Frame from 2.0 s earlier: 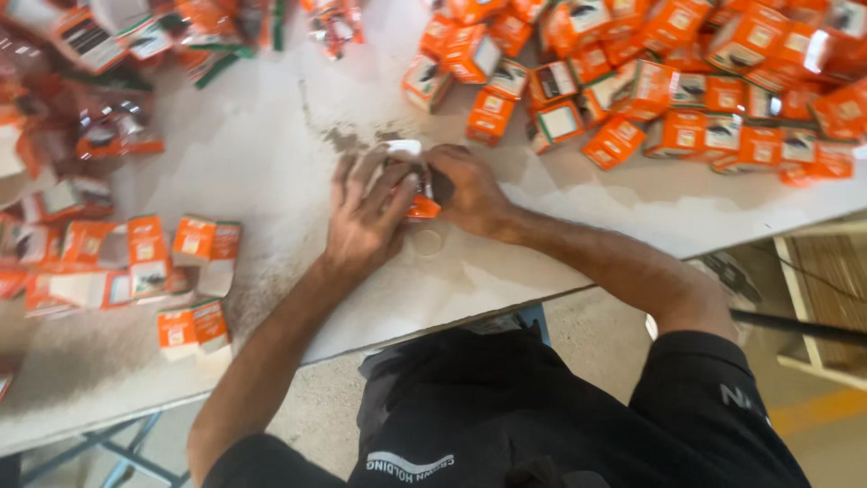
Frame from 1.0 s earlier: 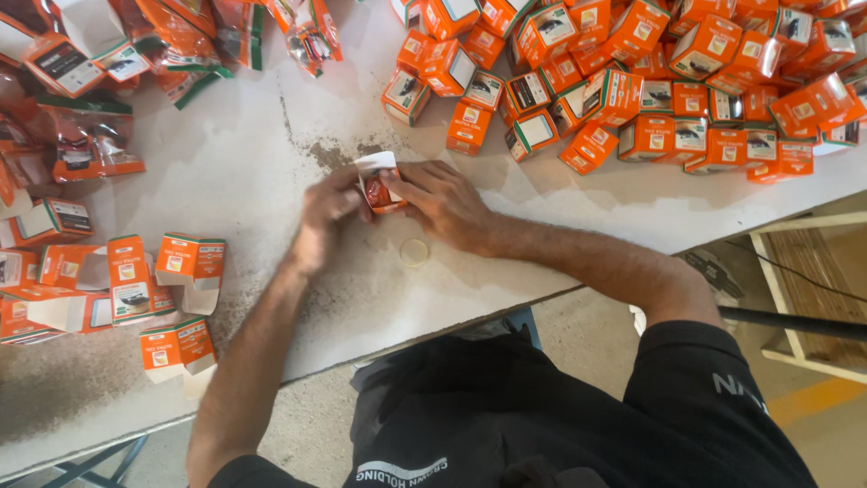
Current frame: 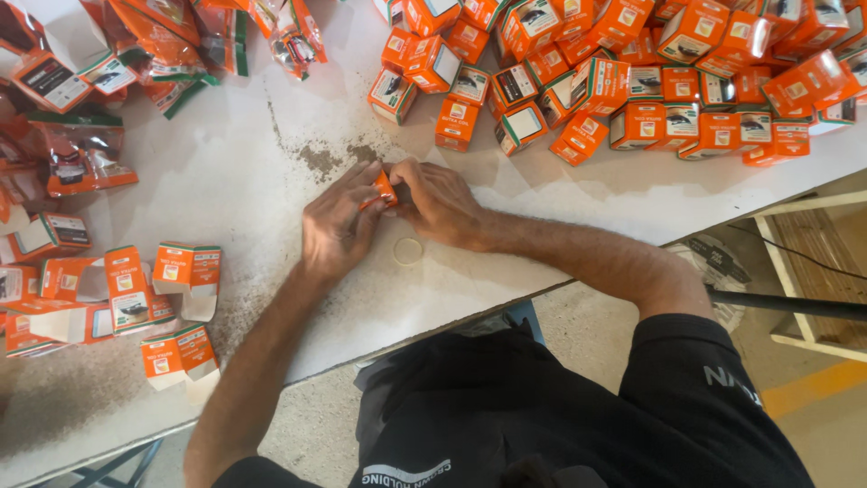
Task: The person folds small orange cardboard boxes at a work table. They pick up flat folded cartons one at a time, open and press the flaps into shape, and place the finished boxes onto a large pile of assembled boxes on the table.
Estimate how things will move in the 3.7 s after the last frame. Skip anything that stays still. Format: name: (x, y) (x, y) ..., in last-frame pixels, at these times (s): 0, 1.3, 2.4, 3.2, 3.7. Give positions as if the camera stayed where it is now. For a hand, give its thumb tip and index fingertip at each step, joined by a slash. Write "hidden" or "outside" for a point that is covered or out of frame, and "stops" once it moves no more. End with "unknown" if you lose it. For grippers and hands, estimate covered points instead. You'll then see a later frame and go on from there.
small orange cardboard box: (187, 270) (373, 169) (360, 190) (348, 199) (352, 196)
orange plastic parts pouch: hidden hidden (372, 201) (352, 204) hidden
left hand: (385, 201)/(377, 187) (118, 142)/(69, 122) (379, 211)/(356, 192) (352, 189)/(346, 184) (333, 196)/(349, 182)
right hand: (393, 211)/(398, 178) (386, 203)/(376, 150) (379, 220)/(365, 181) (367, 225)/(360, 185) (373, 224)/(355, 189)

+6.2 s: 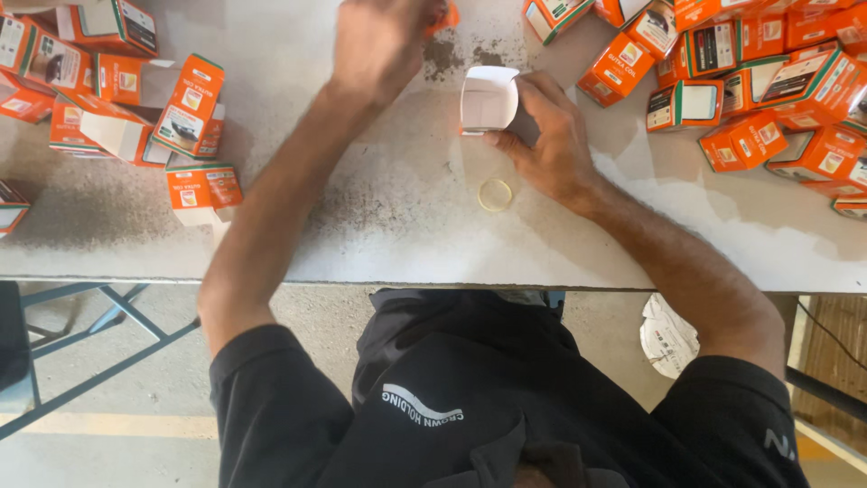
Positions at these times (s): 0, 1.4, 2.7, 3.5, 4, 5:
small orange cardboard box: (489, 104) (472, 98) (475, 113) hidden hidden hidden
small orange cardboard box: (188, 104) (188, 104) (188, 104) (481, 97) (478, 114) (473, 104)
orange plastic parts pouch: (439, 16) (463, 100) hidden hidden hidden hidden
left hand: (429, 17)/outside (457, 111)/(472, 75) (467, 141)/(463, 139) unknown
right hand: (483, 135)/(499, 83) (486, 139)/(478, 80) (477, 153)/(485, 81) (469, 136)/(486, 71) (480, 148)/(495, 90) (478, 154)/(492, 88)

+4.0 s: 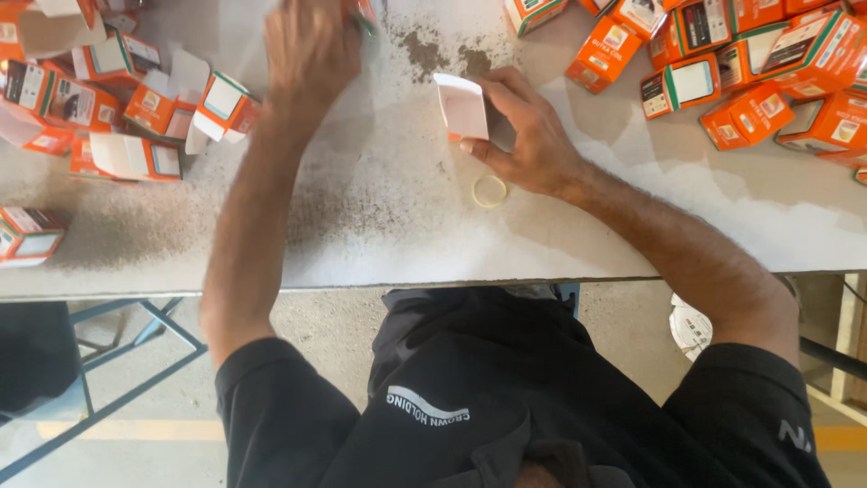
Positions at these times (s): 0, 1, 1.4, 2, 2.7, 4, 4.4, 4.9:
small orange cardboard box: (226, 107) (226, 107) (226, 107) (226, 107) (226, 107) (442, 107) (457, 110) (448, 105)
orange plastic parts pouch: hidden (470, 120) (450, 109) hidden hidden hidden hidden hidden
orange plastic parts pouch: hidden hidden hidden hidden hidden (359, 23) (435, 124) (448, 112)
right hand: (464, 144)/(472, 85) (464, 150)/(469, 83) (466, 146)/(468, 88) (470, 142)/(479, 108) (471, 144)/(479, 90) (454, 135)/(456, 78) (449, 141)/(450, 89) (447, 151)/(449, 84)

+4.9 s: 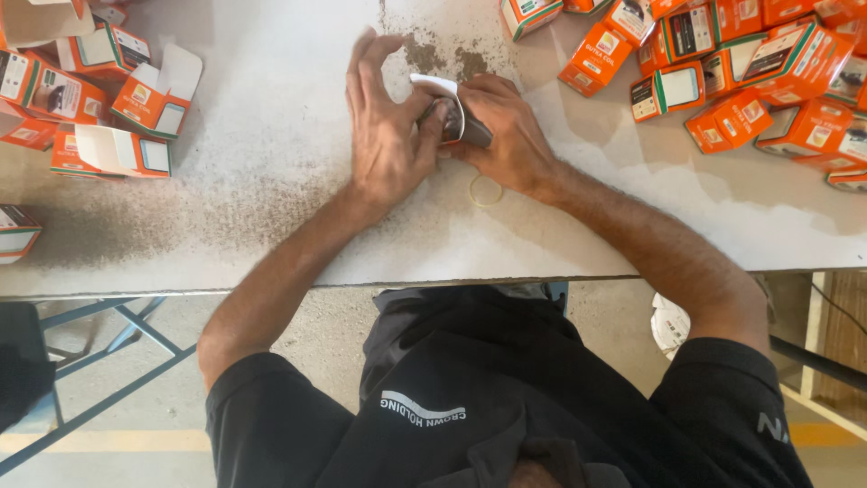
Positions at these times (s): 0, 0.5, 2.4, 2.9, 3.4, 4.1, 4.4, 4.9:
small orange cardboard box: hidden hidden hidden (455, 90) (428, 127) (473, 132) (458, 137) (437, 112)
orange plastic parts pouch: (444, 119) (428, 107) hidden hidden hidden hidden hidden hidden
orange plastic parts pouch: hidden hidden hidden hidden (387, 16) (448, 156) (450, 142) (442, 124)
right hand: (442, 156)/(446, 92) (451, 146)/(450, 98) (489, 83)/(548, 8) (455, 120)/(463, 61) (431, 180)/(457, 56) (458, 169)/(433, 116) (448, 184)/(438, 100) (446, 162)/(463, 86)

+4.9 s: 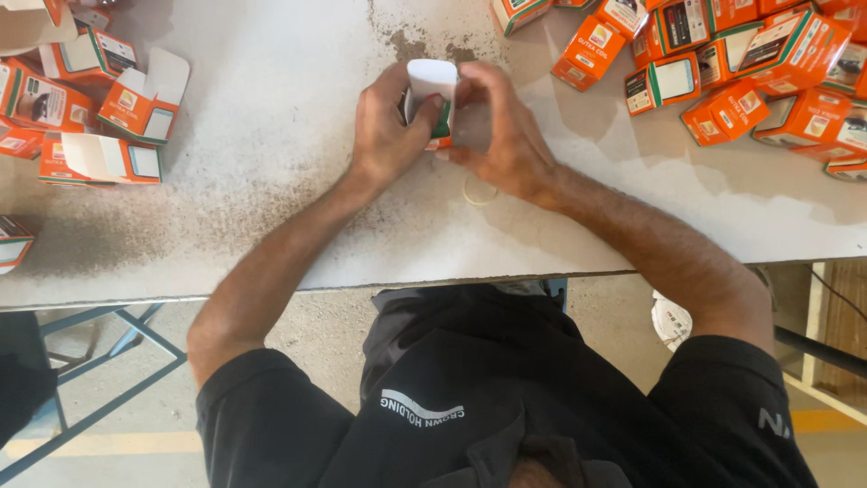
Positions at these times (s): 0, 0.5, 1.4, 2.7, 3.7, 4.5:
small orange cardboard box: (140, 108) (140, 108) (140, 108) (448, 105) (436, 107) (436, 115)
left hand: (432, 101)/(428, 77) (421, 112)/(428, 104) (435, 172)/(430, 132) unknown
right hand: (441, 157)/(456, 78) (452, 147)/(444, 122) (451, 141)/(446, 91) (455, 136)/(456, 73) (447, 150)/(449, 90) (443, 148)/(445, 109)

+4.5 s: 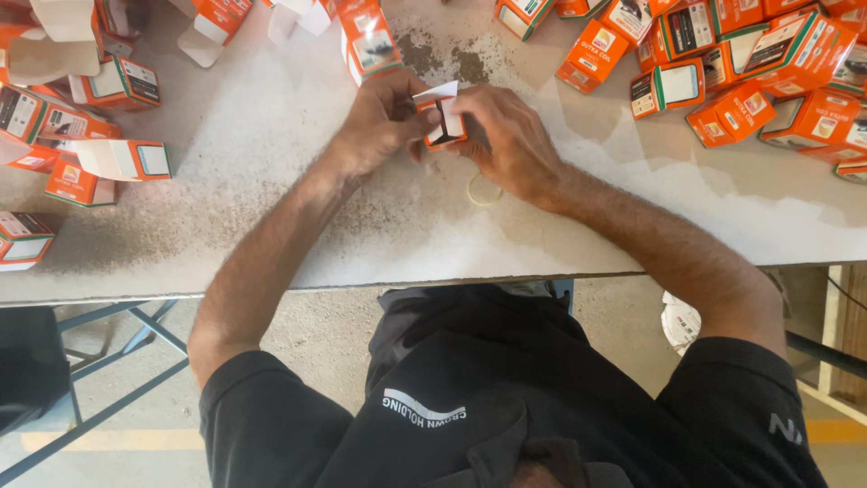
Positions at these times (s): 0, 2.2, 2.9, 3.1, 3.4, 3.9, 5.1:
small orange cardboard box: (368, 41) (466, 105) (456, 109) (457, 107) (451, 106) (453, 108) (471, 103)
right hand: (449, 150)/(451, 112) (471, 137)/(470, 74) (470, 151)/(466, 95) (465, 152)/(463, 93) (462, 149)/(472, 86) (468, 143)/(464, 98) (478, 123)/(483, 71)

